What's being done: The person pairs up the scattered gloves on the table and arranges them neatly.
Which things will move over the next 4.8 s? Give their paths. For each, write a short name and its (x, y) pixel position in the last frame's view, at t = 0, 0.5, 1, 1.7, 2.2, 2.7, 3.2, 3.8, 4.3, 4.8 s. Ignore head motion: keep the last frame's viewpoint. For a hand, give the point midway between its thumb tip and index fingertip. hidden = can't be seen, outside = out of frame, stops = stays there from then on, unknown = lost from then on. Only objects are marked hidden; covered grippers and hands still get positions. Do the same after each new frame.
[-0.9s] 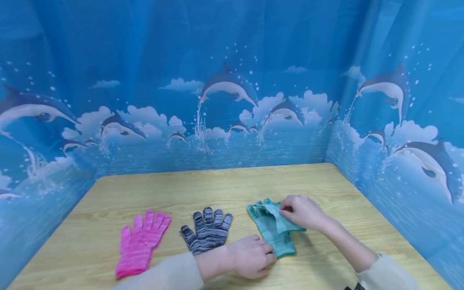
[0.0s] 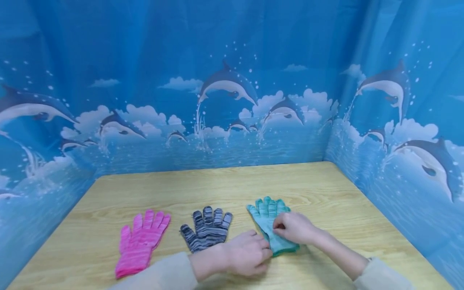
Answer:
teal knit glove: (274, 229) (271, 227) (276, 227) (275, 228) (275, 228) (275, 223) (274, 205) (271, 219) stops
teal knit glove: (272, 234) hidden hidden hidden hidden (275, 229) (273, 222) (272, 236) stops
left hand: (268, 263) (269, 256) (268, 245) (252, 210) (249, 210) (251, 198) (249, 185) (247, 198) (249, 206) (248, 201)
right hand: (274, 233) (273, 238) (282, 211) (287, 217) (292, 220) (289, 210) (291, 197) (286, 207) (281, 213) (283, 212)

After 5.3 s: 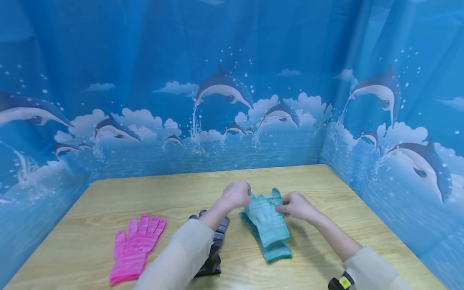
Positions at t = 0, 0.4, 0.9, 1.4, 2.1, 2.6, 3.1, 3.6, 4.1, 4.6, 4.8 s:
teal knit glove: (267, 219) (270, 228) (268, 230) (268, 231) (270, 232) (264, 223) stops
left hand: (243, 199) (243, 206) (245, 211) (246, 217) (254, 218) (284, 255) (278, 258) stops
right hand: (280, 211) (282, 219) (281, 227) (281, 228) (280, 214) (282, 221) (282, 219) (282, 215) stops

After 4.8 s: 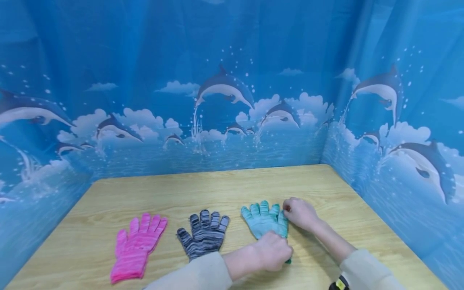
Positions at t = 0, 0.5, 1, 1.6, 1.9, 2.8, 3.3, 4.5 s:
left hand: (280, 260) (279, 260) (284, 260) (285, 262) (283, 265) (285, 266) (285, 266) (250, 214)
right hand: (285, 213) (285, 212) (282, 217) (283, 217) (284, 217) (276, 207) (277, 201) (288, 219)

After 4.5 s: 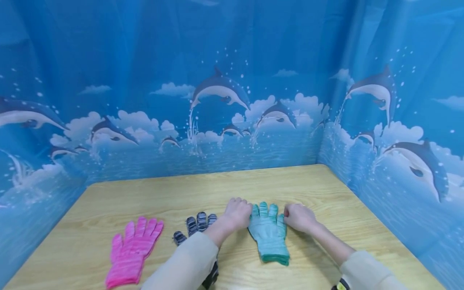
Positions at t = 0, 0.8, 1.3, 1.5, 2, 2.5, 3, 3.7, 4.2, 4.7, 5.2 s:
left hand: (247, 215) (256, 213) (264, 219) (264, 220) (264, 222) (266, 223) (268, 223) (269, 225) (269, 225) (269, 224) (262, 215)
right hand: (285, 220) (280, 213) (277, 220) (276, 219) (277, 218) (279, 219) (281, 218) (278, 202) (275, 204) (278, 205) (276, 210)

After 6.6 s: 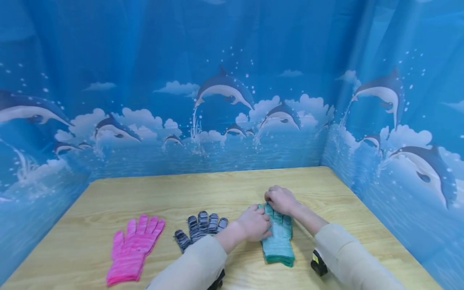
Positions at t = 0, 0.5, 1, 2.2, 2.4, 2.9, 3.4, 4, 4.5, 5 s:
left hand: (270, 231) (269, 230) (253, 214) (250, 221) stops
right hand: (268, 202) (268, 204) (269, 207) (260, 208) (258, 209) (257, 209) (256, 208) (255, 210) (258, 208) (259, 206)

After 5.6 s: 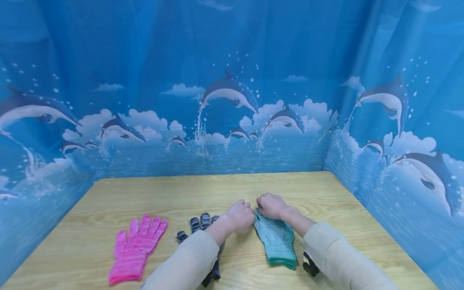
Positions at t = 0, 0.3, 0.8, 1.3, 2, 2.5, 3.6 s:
left hand: (250, 224) (250, 223) (249, 224) (249, 221) (249, 223) (253, 225) (261, 238)
right hand: (260, 209) (262, 209) (263, 213) (262, 210) (255, 222) (272, 215) (269, 207)

